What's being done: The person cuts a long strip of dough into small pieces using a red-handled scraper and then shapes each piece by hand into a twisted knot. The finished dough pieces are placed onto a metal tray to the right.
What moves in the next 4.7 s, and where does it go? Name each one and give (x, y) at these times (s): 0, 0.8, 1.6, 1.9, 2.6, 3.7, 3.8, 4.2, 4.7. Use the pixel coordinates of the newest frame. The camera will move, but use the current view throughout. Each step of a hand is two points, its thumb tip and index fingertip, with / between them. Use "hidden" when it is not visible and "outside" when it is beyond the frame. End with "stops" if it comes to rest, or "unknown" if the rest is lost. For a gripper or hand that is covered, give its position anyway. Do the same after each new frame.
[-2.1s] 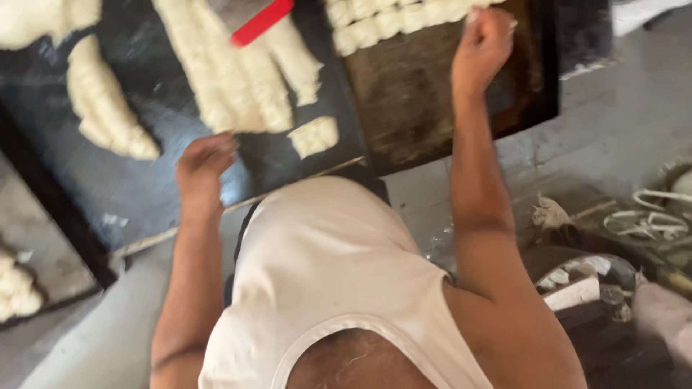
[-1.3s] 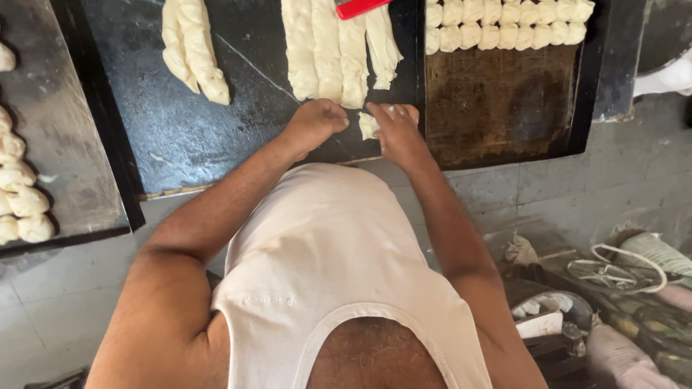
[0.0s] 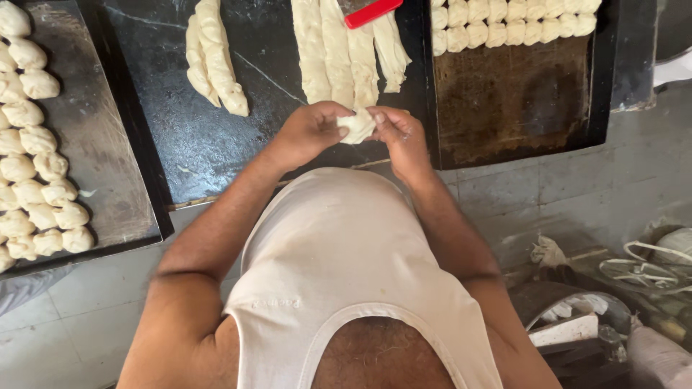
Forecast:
small dough piece: (356, 125) (380, 115) (358, 107) (367, 118) (376, 107) (484, 49) (460, 56) (443, 65) (443, 65)
small dough piece: hidden hidden hidden hidden hidden (407, 115) (407, 115) (407, 115) (349, 127)
left hand: (347, 131)/(354, 119) (391, 132)/(382, 109) (366, 118)/(356, 74) (358, 123)/(360, 111) (370, 124)/(376, 87) (325, 113)/(328, 99) (330, 113)/(332, 100) (330, 110)/(333, 103) (345, 122)/(350, 122)
right hand: (376, 116)/(367, 110) (394, 113)/(399, 103) (375, 116)/(378, 102) (371, 120)/(377, 118) (381, 106)/(387, 104) (486, 49)/(497, 45) (466, 48)/(470, 46) (419, 99)/(417, 94) (363, 145)/(365, 137)

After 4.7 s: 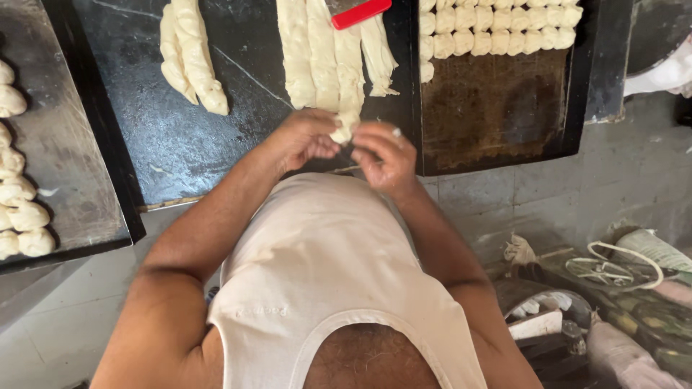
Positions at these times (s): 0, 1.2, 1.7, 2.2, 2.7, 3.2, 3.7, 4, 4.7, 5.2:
long dough strip: (295, 52) (295, 52) (295, 52) (295, 52) (295, 52) (295, 52) (295, 52) (295, 52) (279, 29) (341, 96)
small dough piece: (343, 130) (320, 121) (344, 131) (352, 112) (346, 111) (394, 105) (476, 68) stops
left hand: (338, 124)/(343, 124) (326, 124)/(316, 113) (345, 134)/(344, 121) (368, 121)/(368, 102) (343, 116)/(348, 100) (338, 118)/(345, 103) (317, 105)/(319, 95) (297, 110)/(297, 102) (249, 128)/(248, 121) (327, 119)/(321, 84)
right hand: (357, 148)/(360, 140) (369, 133)/(365, 130) (351, 117)/(354, 111) (360, 117)/(364, 92) (346, 138)/(351, 120) (393, 115)/(406, 91) (468, 57)/(462, 61) (428, 88)/(434, 76) outside (348, 107)/(352, 43)

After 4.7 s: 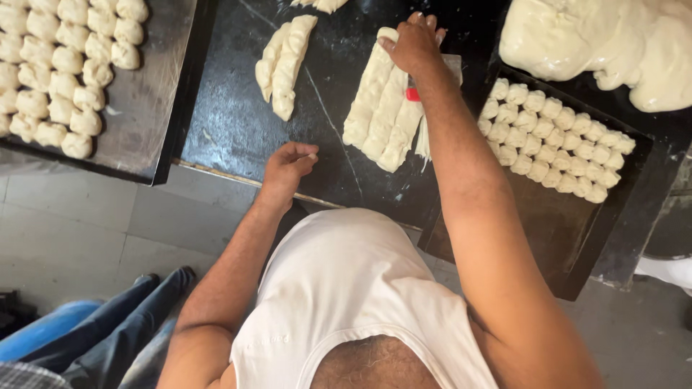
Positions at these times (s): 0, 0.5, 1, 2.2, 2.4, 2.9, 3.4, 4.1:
red-handled dough scraper: (446, 71) (446, 71) (446, 71) hidden hidden hidden (455, 104) (312, 162)
long dough strip: (368, 89) (411, 174) (446, 223) (427, 206) (403, 199) (362, 190) (327, 175) (327, 175)
left hand: (312, 157)/(313, 151) (378, 175)/(385, 146) (399, 221)/(394, 206) (351, 190)/(357, 176) (331, 181)/(340, 167) (280, 162)/(291, 154) (193, 156)/(189, 140) (219, 142)/(216, 131)
right hand: (383, 41)/(401, 30) (417, 186)/(442, 142) (498, 237)/(508, 227) (389, 215)/(387, 193) (358, 210)/(353, 187) (306, 196)/(292, 171) (415, 108)/(408, 92) (325, 161)/(332, 139)

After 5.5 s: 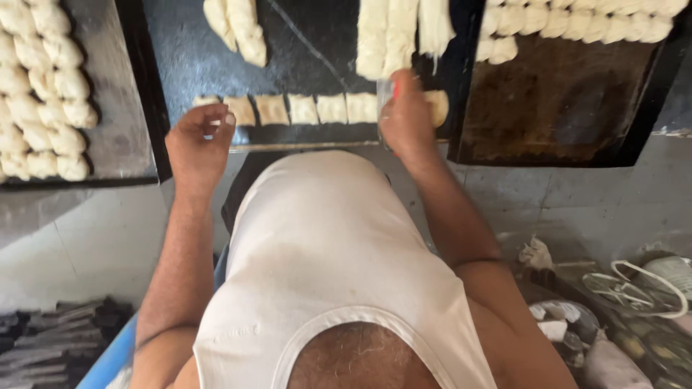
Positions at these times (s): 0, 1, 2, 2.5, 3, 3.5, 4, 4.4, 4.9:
red-handled dough scraper: (391, 95) (435, 50) outside stops
small dough piece: (206, 103) (220, 110) (341, 104) (378, 83) (372, 100) (396, 89) (407, 103) (358, 88) (404, 99)
left hand: (233, 118)/(228, 111) (236, 112)/(208, 91) (341, 114)/(336, 96) (373, 91)/(369, 74) (370, 101)/(365, 71) (398, 103)/(404, 82) (384, 111)/(387, 98) (354, 106)/(347, 90) (394, 112)/(386, 84)
right hand: (390, 102)/(393, 78) (440, 23)/outside (410, 65)/(411, 62) (426, 87)/(420, 77) (382, 85)/(389, 73) (406, 90)/(401, 62) (393, 106)/(401, 102) (513, 80)/(497, 79) (409, 105)/(414, 100)

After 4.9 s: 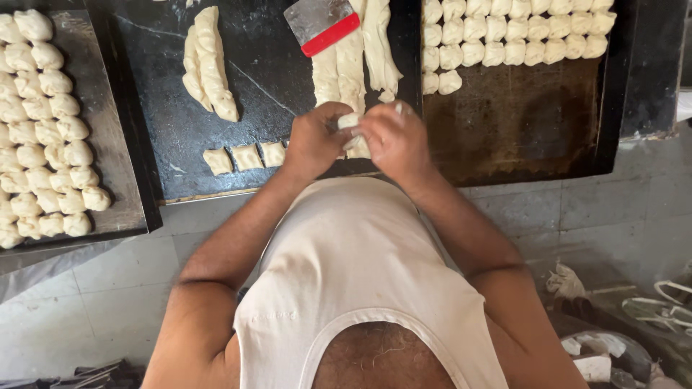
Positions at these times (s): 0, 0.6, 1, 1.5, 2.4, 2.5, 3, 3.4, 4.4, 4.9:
small dough piece: (349, 122) (384, 116) (522, 52) (477, 72) stops
small dough piece: (217, 161) (217, 161) (217, 161) (222, 154) (320, 131) (323, 133) (323, 123) (327, 125) (364, 118) (374, 123)
left hand: (357, 134)/(348, 111) (358, 119)/(369, 117) (287, 133)/(287, 127) (228, 162)/(210, 142) (323, 130)/(317, 115) (324, 131)/(315, 116) (329, 126)/(323, 114) (330, 133)/(325, 103) (361, 130)/(361, 109) (346, 130)/(361, 117)
right hand: (359, 126)/(361, 122) (383, 125)/(388, 104) (528, 57)/(539, 55) (448, 86)/(449, 82) (389, 94)/(392, 87) (390, 91)/(391, 92) (367, 115)/(362, 106) (340, 120)/(340, 105) (368, 120)/(379, 113) (357, 125)/(361, 102)

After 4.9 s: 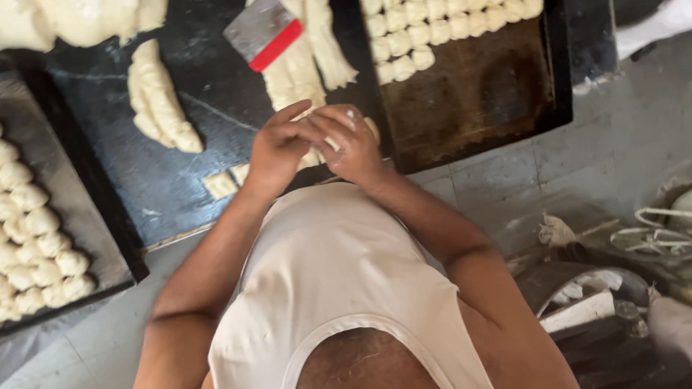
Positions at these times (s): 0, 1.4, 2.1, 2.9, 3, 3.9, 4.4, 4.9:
small dough piece: (328, 135) (448, 62) stops
small dough piece: (220, 185) (230, 153) (281, 145) (292, 143) (302, 149) (325, 130) (301, 129) (313, 123)
left hand: (303, 145)/(315, 130) (233, 163)/(220, 154) (282, 157)/(273, 143) (298, 153)/(293, 137) (304, 147)/(300, 135) (317, 145)/(315, 122) (305, 148)/(298, 112) (317, 131)/(313, 111)
right hand: (313, 139)/(311, 116) (344, 88)/(341, 79) (352, 87)/(349, 82) (303, 135)/(304, 123) (311, 138)/(312, 131) (318, 133)/(323, 127) (362, 104)/(362, 111) (324, 135)/(322, 126)

